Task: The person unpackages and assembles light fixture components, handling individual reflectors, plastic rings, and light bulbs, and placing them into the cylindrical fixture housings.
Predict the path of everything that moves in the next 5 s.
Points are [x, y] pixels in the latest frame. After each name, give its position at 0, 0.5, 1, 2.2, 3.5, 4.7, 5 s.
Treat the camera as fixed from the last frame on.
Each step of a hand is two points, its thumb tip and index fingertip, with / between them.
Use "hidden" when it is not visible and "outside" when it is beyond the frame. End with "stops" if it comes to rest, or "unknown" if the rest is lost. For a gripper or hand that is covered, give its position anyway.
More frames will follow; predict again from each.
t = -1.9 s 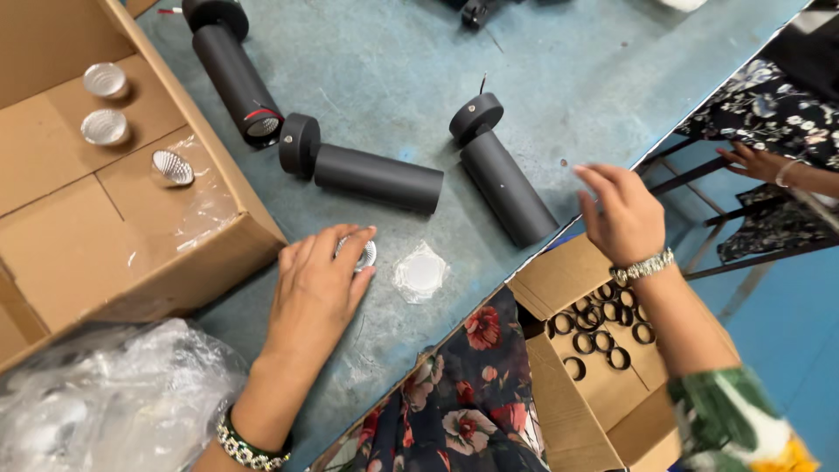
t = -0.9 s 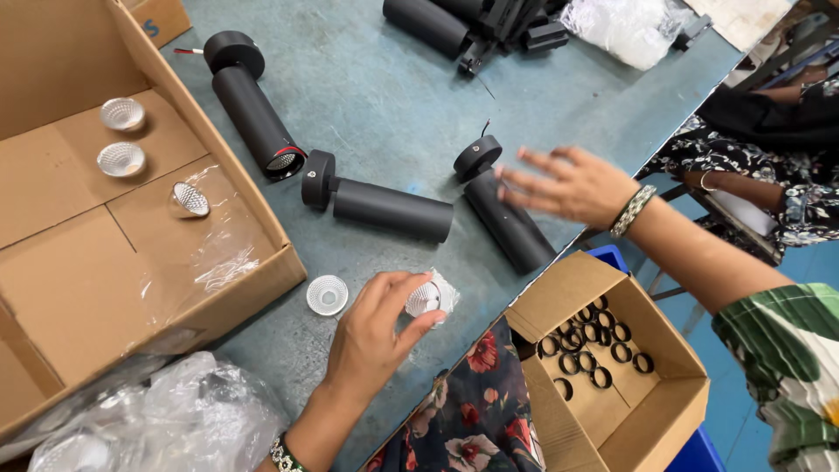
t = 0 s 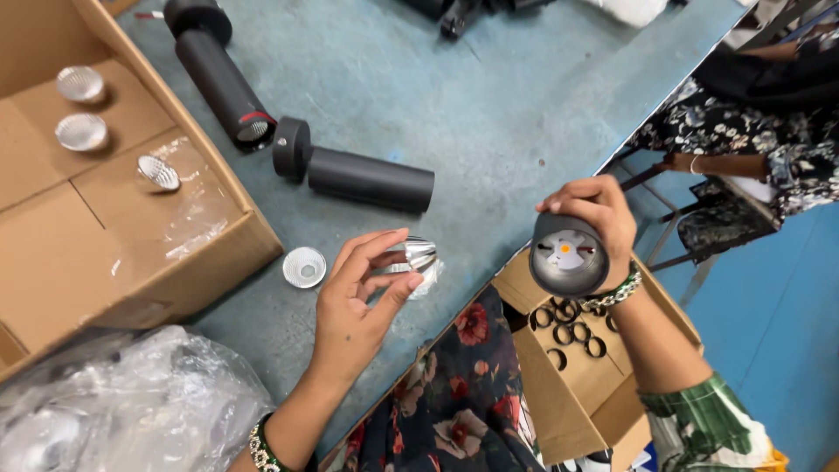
black cylindrical light fixture housing: [569, 249] [503, 187] [460, 158] [462, 150] stops
silver faceted reflector cup: [417, 254] [399, 264] [399, 265] [483, 247] [462, 243] stops
clear round lens disc: [423, 277] [423, 277] [423, 277] [423, 277] [433, 314] [576, 290] [520, 314]
clear plastic lens wrapper: [423, 278] [423, 278] [423, 278] [423, 278] [433, 314] [576, 291] [521, 314]
left hand: [418, 278]/[405, 234] [412, 285]/[392, 238] [409, 286]/[394, 242] [439, 288]/[410, 224] [421, 312]/[417, 281] [525, 424]/[525, 373] [435, 341]/[432, 314]
right hand: [534, 227]/[560, 204] [507, 208]/[479, 185] [502, 157]/[461, 147] [487, 268]/[489, 234] [462, 305]/[450, 301] [601, 295]/[592, 294] [551, 317]/[542, 313]

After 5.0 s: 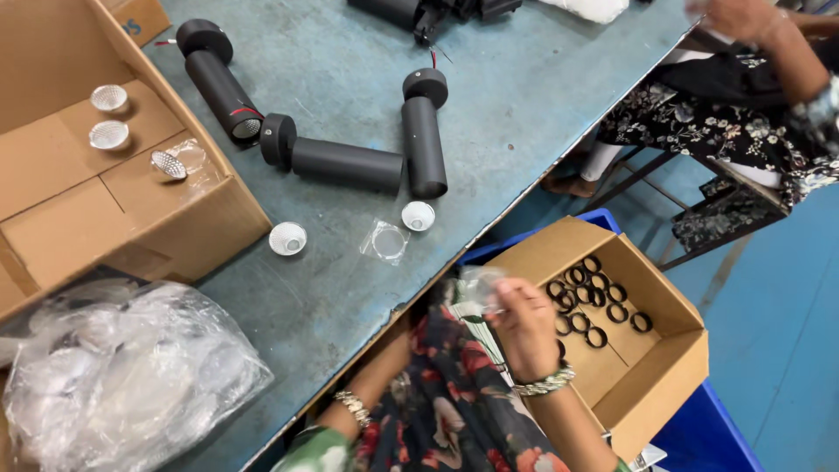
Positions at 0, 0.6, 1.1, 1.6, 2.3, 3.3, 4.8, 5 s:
clear round lens disc: [480, 290] [457, 351] [455, 343] [433, 336] [428, 334] [431, 356] [420, 356] [419, 357]
clear plastic lens wrapper: [480, 290] [456, 352] [454, 344] [432, 334] [428, 333] [431, 356] [419, 353] [419, 355]
left hand: [416, 330]/[416, 307] [431, 357]/[439, 352] [433, 350]/[436, 350] [430, 343]/[438, 337] [438, 346]/[438, 345] [435, 366]/[430, 359] [432, 365]/[419, 362] [428, 363]/[416, 358]
right hand: [506, 289]/[497, 287] [478, 347]/[472, 348] [477, 332]/[484, 316] [442, 347]/[449, 330] [446, 350]/[449, 335] [455, 367]/[449, 361] [435, 359]/[441, 352] [440, 360]/[442, 351]

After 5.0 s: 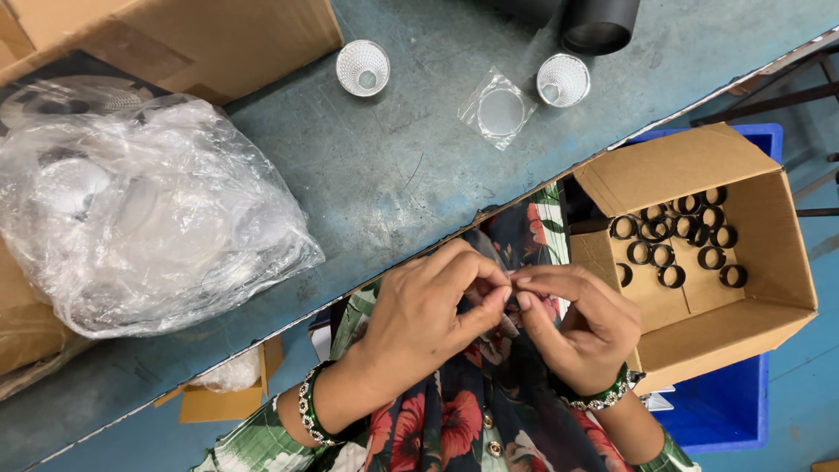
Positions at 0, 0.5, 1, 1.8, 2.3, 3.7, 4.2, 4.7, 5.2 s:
clear round lens disc: [496, 278] [486, 266] [492, 274] [491, 262] [490, 260] [523, 236] [500, 258] [518, 255] [506, 249]
clear plastic lens wrapper: [496, 275] [482, 262] [492, 272] [491, 260] [490, 257] [525, 240] [500, 258] [521, 258] [503, 249]
left hand: [509, 297]/[494, 283] [504, 304]/[490, 285] [502, 309]/[488, 293] [491, 282]/[495, 286] [499, 288]/[501, 282] [469, 269]/[462, 220] [489, 271]/[479, 253] [471, 258]/[476, 251] [484, 249]/[486, 239]
right hand: [521, 291]/[529, 281] [513, 291]/[517, 284] [523, 285]/[520, 286] [510, 292]/[512, 278] [522, 293]/[524, 277] [577, 233]/[572, 231] [532, 271]/[537, 267] [585, 235]/[577, 238] [536, 260]/[544, 233]

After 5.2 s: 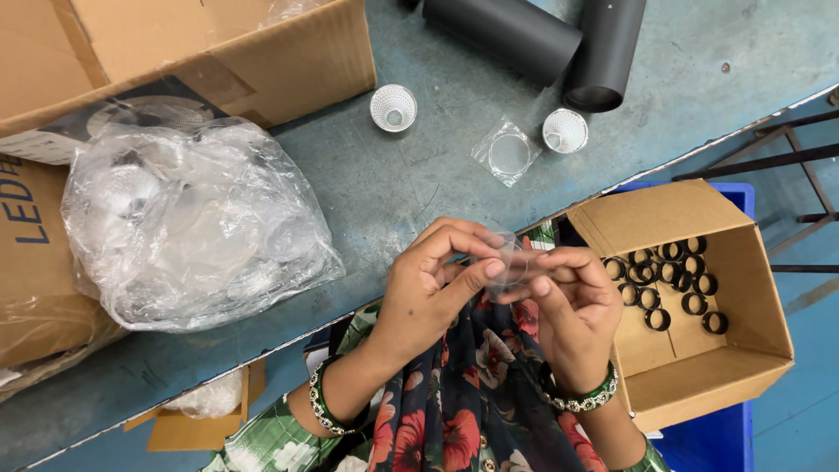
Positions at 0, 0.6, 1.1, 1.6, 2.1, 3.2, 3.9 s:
clear round lens disc: [511, 269] [510, 266] [514, 261] [525, 265] [543, 262] [565, 281] [599, 281]
clear plastic lens wrapper: [509, 269] [506, 265] [506, 260] [516, 263] [516, 266] [529, 292] outside
left hand: [494, 266]/[495, 258] [485, 266]/[492, 252] [485, 264]/[494, 248] [490, 272]/[496, 257] [489, 268]/[489, 253] [539, 312]/[541, 292] outside
right hand: [538, 281]/[544, 258] [545, 262]/[533, 256] [546, 271]/[541, 263] [550, 267]/[546, 265] [569, 270]/[565, 266] [591, 285]/[582, 287] [625, 287]/[610, 272]

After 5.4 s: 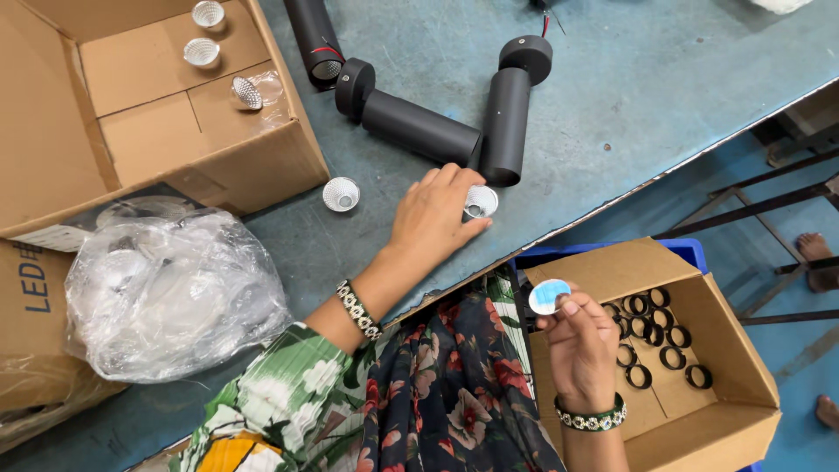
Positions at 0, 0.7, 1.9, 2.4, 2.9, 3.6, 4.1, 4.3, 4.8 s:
silver faceted reflector cup: [480, 202] [463, 243] [462, 241] [459, 244] [440, 217] [427, 211] [423, 216] [425, 216] [431, 220]
clear round lens disc: [549, 296] [466, 246] [464, 241] [461, 244] [442, 218] [429, 212] [425, 217] [427, 217] [433, 221]
left hand: [488, 225]/[481, 183] [456, 268]/[469, 217] [445, 239]/[456, 216] [445, 239]/[457, 219] [423, 219]/[435, 191] [414, 208]/[423, 190] [410, 211]/[420, 200] [416, 209]/[423, 194] [427, 214]/[426, 204]
right hand: [570, 302]/[561, 304] [496, 251]/[489, 251] [492, 246]/[490, 243] [481, 250]/[476, 228] [455, 219]/[450, 200] [437, 211]/[432, 191] [435, 221]/[434, 199] [438, 216]/[433, 198] [443, 210]/[438, 206]

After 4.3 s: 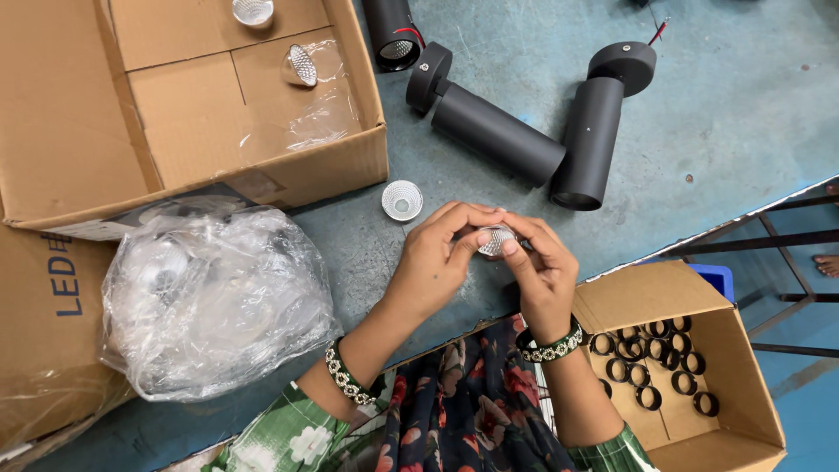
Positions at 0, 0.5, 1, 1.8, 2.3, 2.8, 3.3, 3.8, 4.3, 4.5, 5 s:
silver faceted reflector cup: [494, 241] [502, 248] [505, 228] [504, 251] [520, 248] [521, 249] [501, 239] [514, 240] [504, 250] stops
clear round lens disc: [494, 241] [502, 248] [505, 228] [504, 251] [520, 248] [521, 249] [501, 239] [514, 240] [504, 248] stops
left hand: [485, 232]/[496, 216] [500, 243]/[501, 230] [492, 241]/[496, 206] [484, 246]/[500, 232] [506, 259]/[504, 240] [506, 257]/[501, 244] [487, 233]/[489, 224] [500, 244]/[503, 218] [483, 247]/[493, 229] [487, 245]/[495, 226] [500, 251]/[500, 226]
right hand: [506, 241]/[500, 218] [513, 235]/[505, 228] [525, 229]/[522, 216] [522, 254]/[513, 230] [523, 252]/[515, 232] [520, 254]/[513, 236] [525, 246]/[511, 215] [542, 239]/[524, 218] [523, 249]/[514, 235] [516, 248]/[513, 231] [518, 250]/[515, 237]

